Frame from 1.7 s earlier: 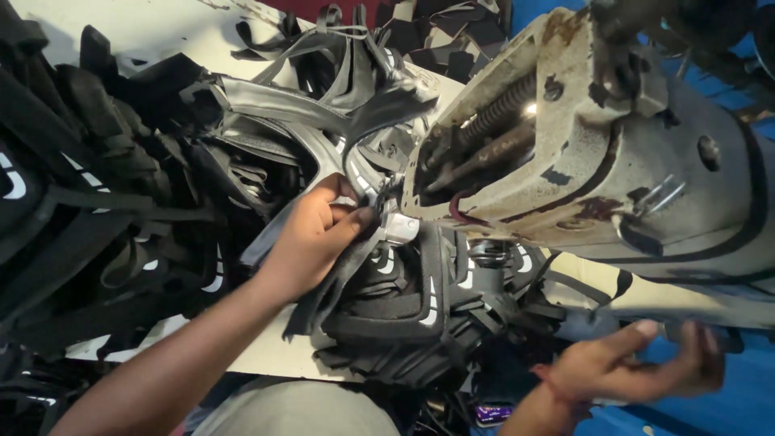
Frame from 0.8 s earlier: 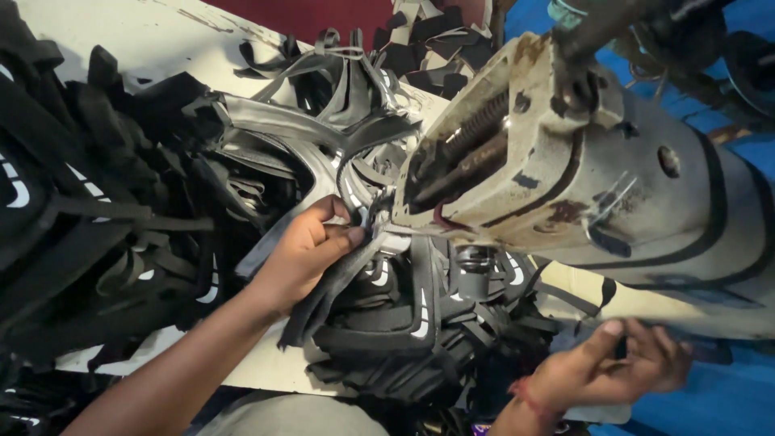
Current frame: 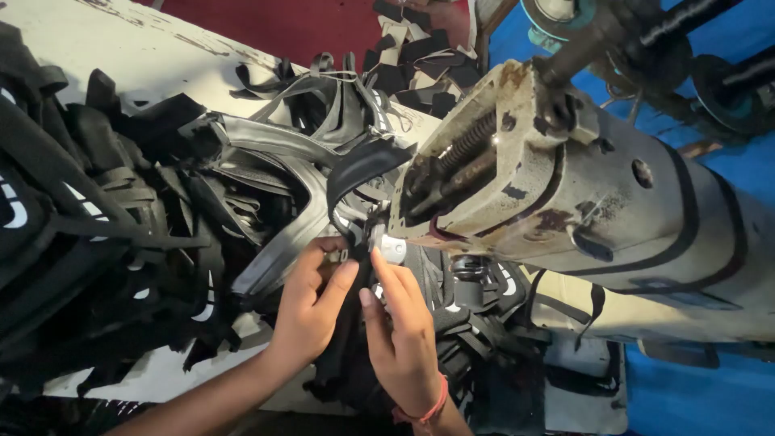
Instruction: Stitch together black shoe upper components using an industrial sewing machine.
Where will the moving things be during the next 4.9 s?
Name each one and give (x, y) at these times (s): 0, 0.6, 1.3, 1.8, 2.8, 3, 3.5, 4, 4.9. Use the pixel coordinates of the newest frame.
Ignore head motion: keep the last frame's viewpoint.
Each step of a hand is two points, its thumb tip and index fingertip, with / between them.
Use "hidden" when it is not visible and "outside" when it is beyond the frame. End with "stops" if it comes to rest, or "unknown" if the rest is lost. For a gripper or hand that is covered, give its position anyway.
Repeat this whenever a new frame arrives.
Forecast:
black V-shaped shoe upper with white marks: (346, 228) (364, 184) (354, 152) (354, 152) (354, 152) (354, 152) (354, 152) hidden hidden
black V-shaped shoe upper with white marks: (416, 327) (416, 327) (416, 327) (425, 319) (348, 331) (347, 312) (357, 254) (349, 226) (352, 210)
left hand: (351, 266)/(348, 250) (349, 313)/(341, 311) (342, 305)/(341, 281) (378, 325)/(384, 293) (350, 273)/(342, 240) (337, 322)/(339, 280) (343, 266)/(356, 226) (346, 247)/(360, 230) (350, 244)/(353, 230)
right hand: (368, 293)/(375, 250) (372, 295)/(376, 253) (392, 323)/(410, 287) (410, 334)/(433, 304) (367, 288)/(375, 245) (361, 293)/(374, 246) (367, 290)/(371, 251) (383, 303)/(384, 271) (614, 337)/(632, 325)

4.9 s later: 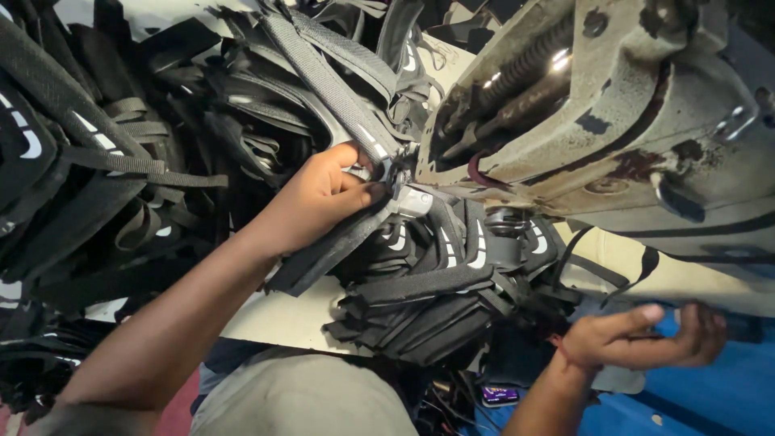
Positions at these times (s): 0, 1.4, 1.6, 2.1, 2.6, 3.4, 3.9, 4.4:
black V-shaped shoe upper with white marks: (378, 157) (372, 151) (373, 126) (392, 106) (376, 82) stops
black V-shaped shoe upper with white marks: (448, 260) (448, 260) (448, 260) (448, 260) (488, 275) (378, 301) (369, 280) (375, 223)
left hand: (374, 195)/(378, 180) (362, 289)/(356, 244) (367, 269)/(361, 245) (377, 201)/(376, 158) (421, 331)/(426, 306) (377, 232)/(374, 190) (366, 243)/(368, 224) (361, 245)/(370, 186)
right hand: (657, 309)/(679, 298) (391, 244)/(398, 203) (390, 243)/(397, 205) (380, 275)/(393, 235) (487, 281)/(512, 252) (395, 240)/(399, 206) (385, 242)/(396, 198) (391, 243)/(398, 205)

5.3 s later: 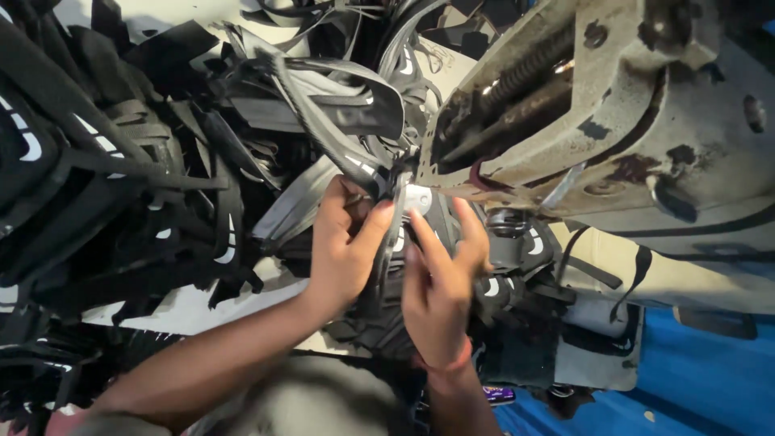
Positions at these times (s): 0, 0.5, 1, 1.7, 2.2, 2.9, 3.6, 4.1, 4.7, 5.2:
black V-shaped shoe upper with white marks: (371, 179) (384, 154) (376, 168) (378, 161) (384, 110) (381, 85) (381, 85) (381, 85) (381, 85) hidden
black V-shaped shoe upper with white marks: hidden (438, 270) (438, 270) hidden hidden (443, 254) (380, 314) (370, 291) (376, 225) (373, 184)
left hand: (386, 206)/(379, 186) (380, 195)/(386, 179) (373, 201)/(373, 184) (357, 297)/(352, 248) (373, 234)/(369, 194) (415, 321)/(410, 301) (376, 234)/(379, 217) (368, 239)/(366, 208) (362, 235)/(372, 195) (372, 204)/(379, 175)
right hand: (422, 252)/(425, 216) (637, 304)/(665, 303) (626, 310)/(635, 296) (388, 248)/(398, 205) (394, 244)/(396, 206) (438, 258)/(457, 226) (397, 255)/(401, 220) (389, 246)/(399, 204) (388, 250)/(397, 207) (403, 243)/(402, 208)

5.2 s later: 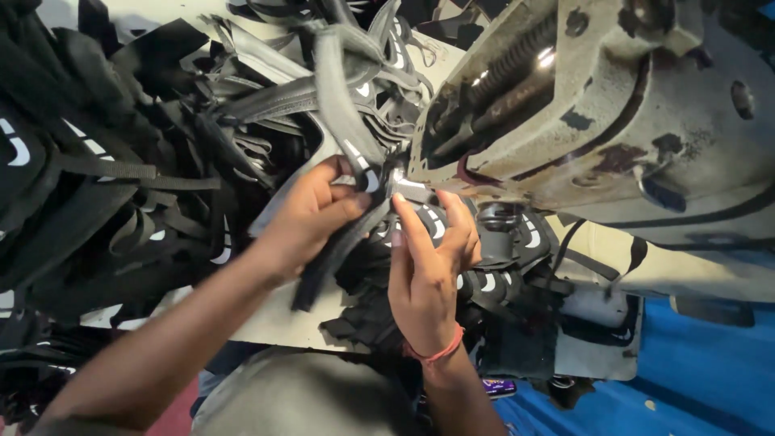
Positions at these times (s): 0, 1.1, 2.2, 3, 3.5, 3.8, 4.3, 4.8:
black V-shaped shoe upper with white marks: (367, 178) (371, 161) (369, 157) (382, 104) (381, 91) stops
black V-shaped shoe upper with white marks: hidden (436, 232) (436, 232) (436, 232) (436, 232) (441, 263) (362, 323) (374, 315)
left hand: (367, 199)/(374, 170) (370, 195)/(378, 175) (354, 293)/(348, 248) (365, 175)/(384, 147) (424, 292)/(417, 267) (403, 322)/(416, 293) (376, 250)/(376, 205) (375, 218)/(370, 188)
right hand: (399, 237)/(397, 201) (608, 292)/(646, 291) (379, 249)/(390, 203) (372, 256)/(384, 213) (437, 252)/(458, 217) (430, 274)/(453, 236) (384, 287)/(399, 244) (391, 240)/(394, 204)

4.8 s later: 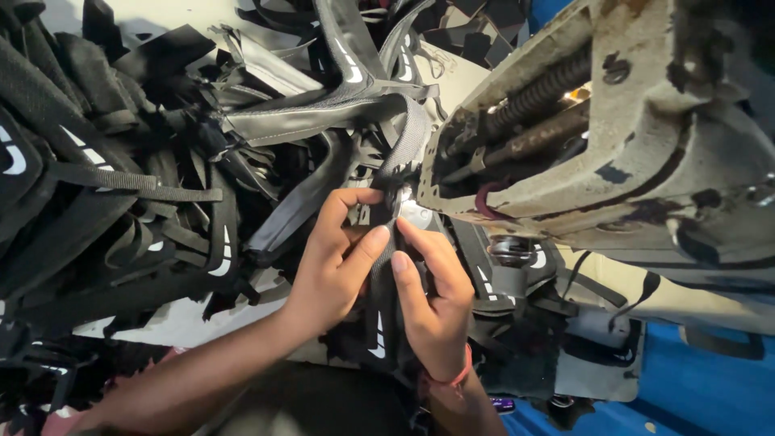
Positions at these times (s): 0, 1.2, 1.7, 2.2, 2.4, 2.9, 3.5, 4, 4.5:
black V-shaped shoe upper with white marks: (379, 337) (381, 232) (375, 199) (383, 169) (386, 171) (377, 188) (371, 189) (388, 155) (411, 122)
left hand: (382, 234)/(377, 203) (369, 225)/(383, 180) (379, 224)/(370, 201) (378, 201)/(383, 167) (382, 202)/(393, 169) (372, 212)/(375, 192) (371, 232)/(366, 213) (360, 282)/(359, 271) (374, 206)/(377, 169)
right hand: (398, 258)/(403, 222) (396, 261)/(398, 224) (405, 255)/(406, 214) (630, 340)/(652, 328) (656, 319)/(685, 317) (650, 321)/(690, 322) (389, 258)/(400, 215) (389, 262)/(398, 219) (379, 275)/(394, 231)

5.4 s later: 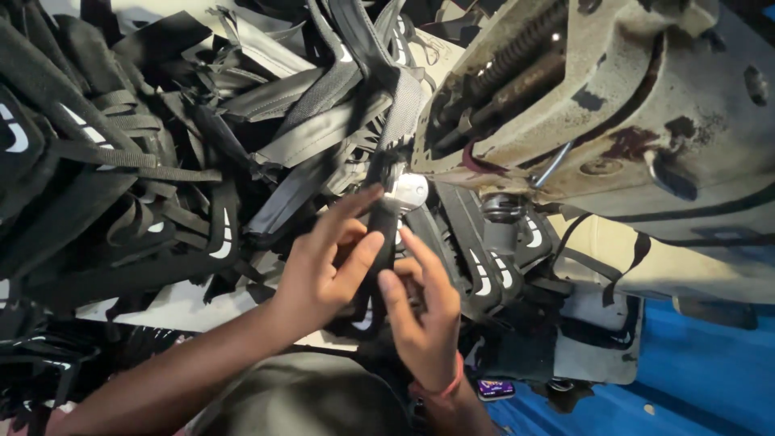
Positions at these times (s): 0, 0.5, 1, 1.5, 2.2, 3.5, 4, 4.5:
black V-shaped shoe upper with white marks: (367, 312) (366, 304) (364, 281) (373, 220) (368, 177) (370, 164) (367, 171) (375, 141)
left hand: (376, 250)/(377, 205) (371, 212)/(368, 177) (358, 261)/(351, 244) (361, 237)/(372, 186) (373, 203)/(374, 175) (366, 195)/(368, 164) (371, 198)/(360, 163) (357, 287)/(353, 267)
right hand: (384, 282)/(407, 234) (388, 232)/(393, 193) (386, 235)/(394, 194) (386, 240)/(393, 199) (400, 234)/(403, 194) (645, 299)/(670, 292) (380, 242)/(395, 196) (385, 243)/(392, 202)

